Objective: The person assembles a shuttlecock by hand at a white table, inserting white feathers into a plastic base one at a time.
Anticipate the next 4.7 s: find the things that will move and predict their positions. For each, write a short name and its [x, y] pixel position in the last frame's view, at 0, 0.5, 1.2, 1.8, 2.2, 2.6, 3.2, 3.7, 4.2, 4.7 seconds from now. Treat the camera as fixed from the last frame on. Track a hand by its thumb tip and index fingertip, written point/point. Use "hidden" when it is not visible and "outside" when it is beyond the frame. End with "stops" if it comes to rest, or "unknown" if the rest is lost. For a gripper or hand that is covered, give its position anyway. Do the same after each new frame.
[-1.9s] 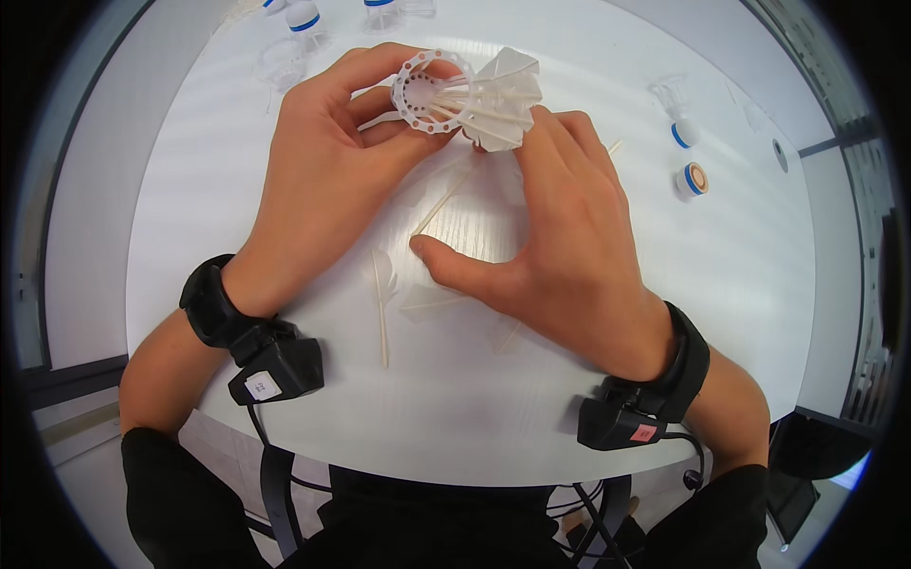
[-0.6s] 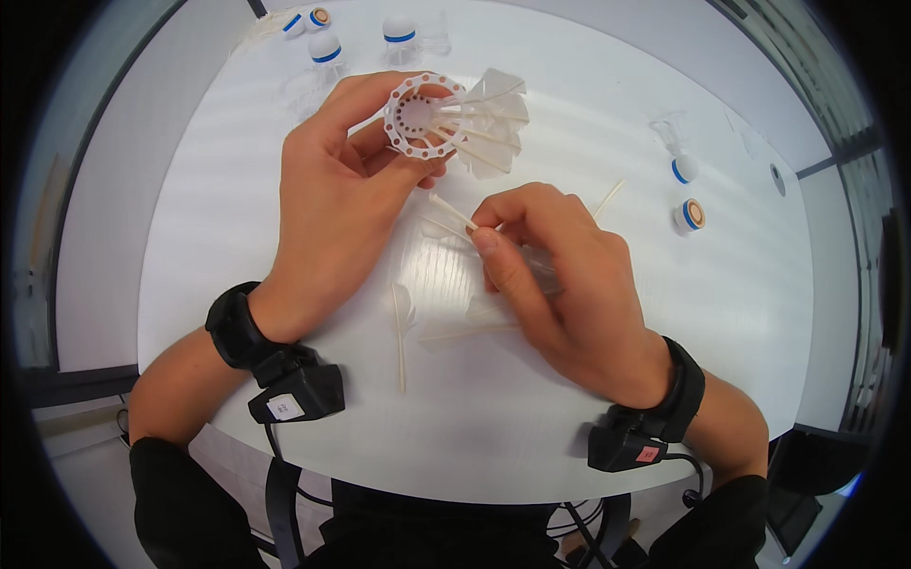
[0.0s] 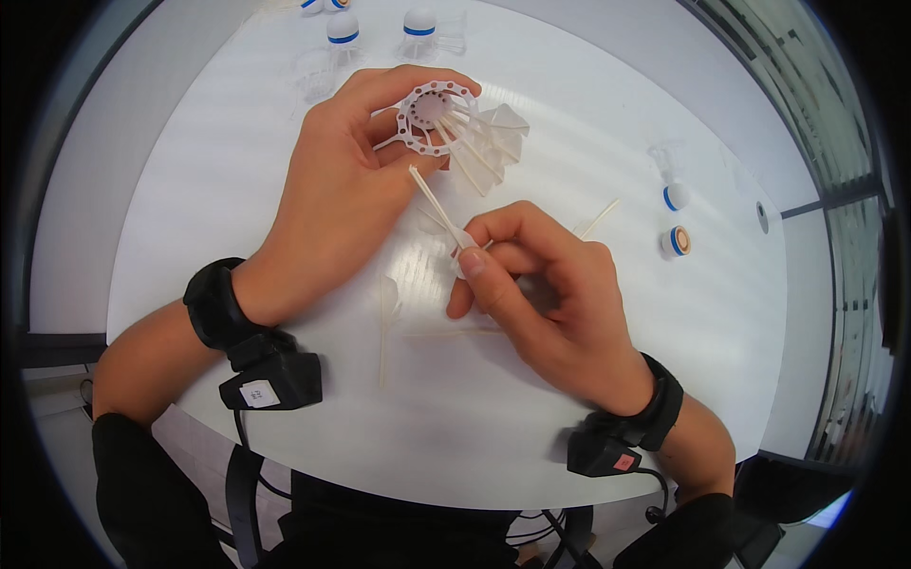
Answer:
partly assembled white shuttlecock: [455, 125] [462, 122] [460, 123] [465, 128] [469, 133] [470, 138] [469, 144] [468, 147] [470, 145] [480, 145]
white feather: [454, 232] [448, 237] [462, 234] [470, 228] [473, 229] [476, 229] [477, 226] [476, 226] [474, 225] [483, 212]
left hand: [432, 153]/[465, 97] [438, 150]/[471, 83] [434, 144]/[467, 80] [444, 144]/[474, 87] [447, 148]/[476, 94] [450, 152]/[479, 105] [448, 156]/[476, 110] [442, 158]/[476, 114] [453, 149]/[475, 109] [465, 153]/[485, 108]
right hand: [462, 265]/[474, 269] [461, 290]/[482, 304] [471, 290]/[493, 307] [478, 281]/[497, 307] [485, 280]/[506, 312] [493, 283]/[516, 315] [499, 279]/[522, 314] [498, 282]/[514, 314] [484, 277]/[503, 308] [493, 261]/[504, 290]

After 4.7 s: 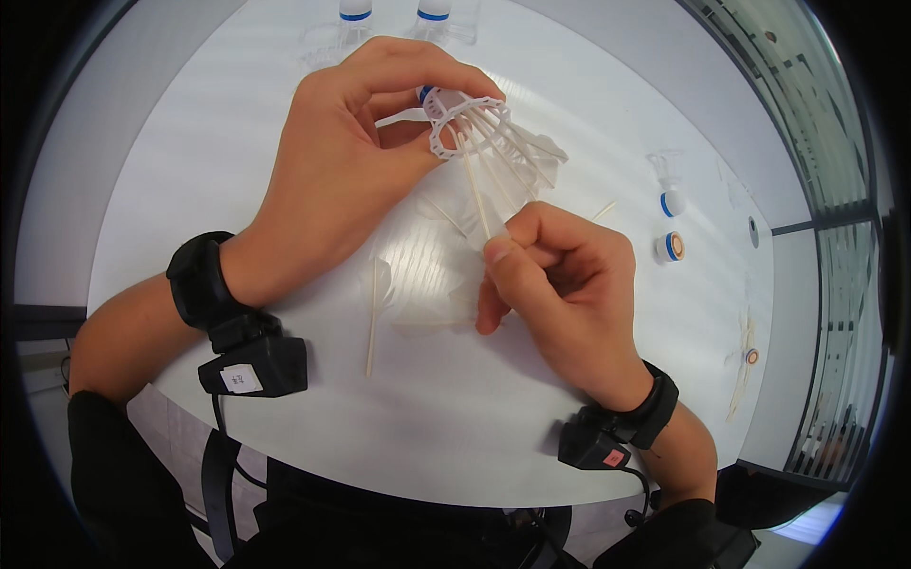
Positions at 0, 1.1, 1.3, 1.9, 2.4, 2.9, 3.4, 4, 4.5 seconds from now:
left hand: [465, 140]/[490, 97] [451, 146]/[481, 91] [447, 148]/[485, 95] [446, 150]/[487, 98] stops
right hand: [488, 251]/[497, 281] [510, 218]/[487, 251] [494, 240]/[491, 246] [479, 242]/[491, 245] [469, 244]/[474, 260] [479, 238]/[482, 258] [472, 236]/[477, 250] [475, 248]/[471, 265] [484, 242]/[479, 264]

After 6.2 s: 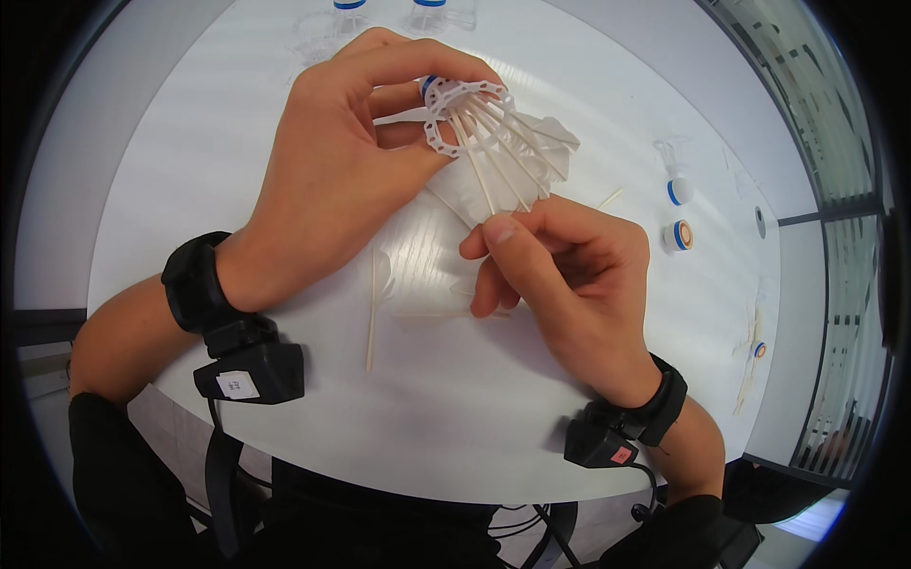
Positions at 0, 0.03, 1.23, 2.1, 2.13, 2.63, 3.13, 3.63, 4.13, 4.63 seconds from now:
partly assembled white shuttlecock: [484, 129] [483, 131] [521, 134] [512, 168] [511, 167] [472, 123] [467, 94] [449, 66] [456, 81] [464, 87]
white feather: [481, 181] [481, 182] [523, 168] [508, 187] [506, 186] hidden hidden hidden hidden hidden
bunch of loose white feathers: [750, 363] [750, 363] [750, 363] [750, 363] [750, 363] [750, 363] [750, 363] [750, 363] [805, 463] [789, 418]
left hand: [442, 145]/[483, 90] [441, 146]/[482, 91] [469, 158]/[511, 82] [473, 173]/[530, 111] [474, 174]/[531, 113] [441, 149]/[475, 86] [446, 114]/[458, 70] [436, 90]/[441, 46] [448, 107]/[455, 67] [451, 116]/[460, 74]
right hand: [486, 234]/[471, 262] [485, 237]/[471, 262] [533, 200]/[507, 214] [525, 208]/[493, 248] [528, 208]/[494, 249] [491, 193]/[473, 218] [713, 157]/[675, 154] [807, 373]/[805, 361] [779, 318]/[771, 299] [736, 281]/[735, 258]

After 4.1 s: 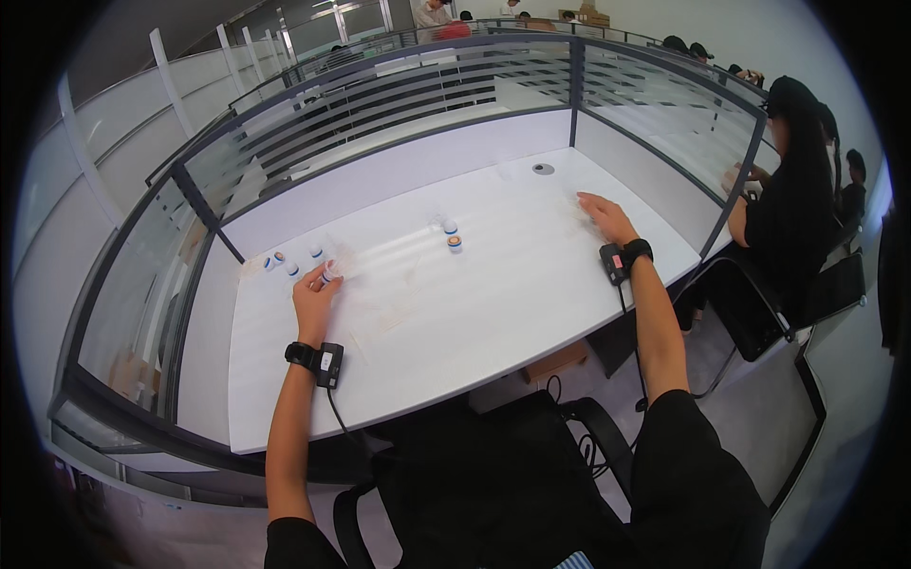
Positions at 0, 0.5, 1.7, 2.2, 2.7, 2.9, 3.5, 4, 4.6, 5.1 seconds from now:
bunch of loose white feathers: [591, 220] [539, 230] [354, 307] stops
left hand: [339, 281]/[330, 263] [343, 284]/[335, 265] [337, 270]/[331, 263] [344, 270]/[335, 260] [350, 279]/[340, 261] [350, 279]/[339, 261] [346, 269]/[336, 264] [343, 266]/[338, 267] [336, 261]/[337, 264] [337, 260]/[338, 264]
right hand: [582, 200]/[579, 198] [526, 222]/[525, 213] [404, 221]/[398, 229] [379, 250]/[377, 236] [369, 263]/[372, 258] [371, 265]/[374, 260] [376, 259]/[373, 255] [381, 270]/[385, 259] [386, 271]/[389, 270] [379, 263]/[383, 261]

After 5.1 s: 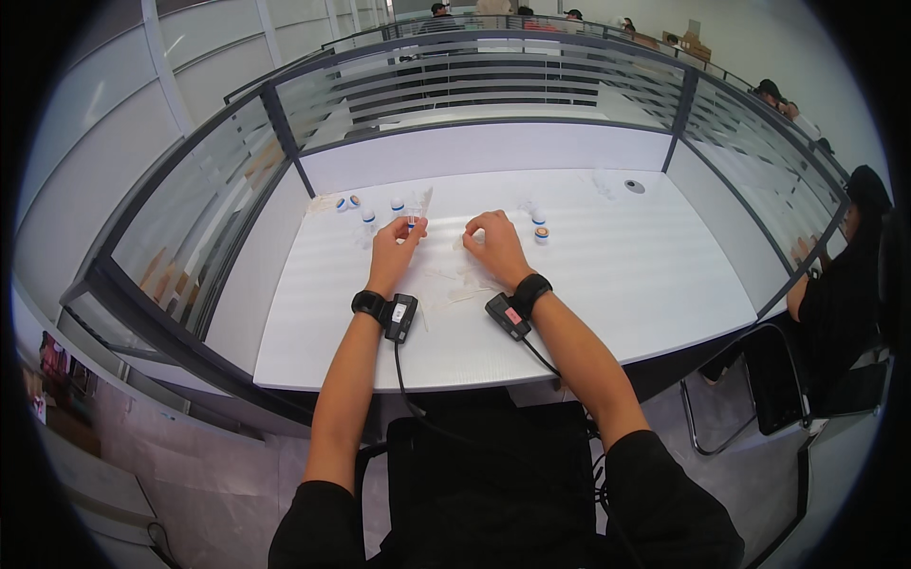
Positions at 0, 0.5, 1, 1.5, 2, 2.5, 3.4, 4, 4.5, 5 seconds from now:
left hand: [424, 222]/[422, 226] [425, 223]/[424, 229] [427, 223]/[425, 229] [426, 226]/[424, 230] [426, 225]/[424, 229] [429, 225]/[426, 230] [427, 229]/[423, 229] [431, 238]/[417, 227] stops
right hand: [466, 236]/[470, 235] [463, 228]/[467, 228] [460, 231]/[466, 224] [456, 237]/[463, 228] [457, 237]/[462, 229] [460, 232]/[463, 228] [456, 239]/[460, 230] [461, 224]/[458, 225] [461, 226]/[452, 216] [461, 236]/[448, 217]

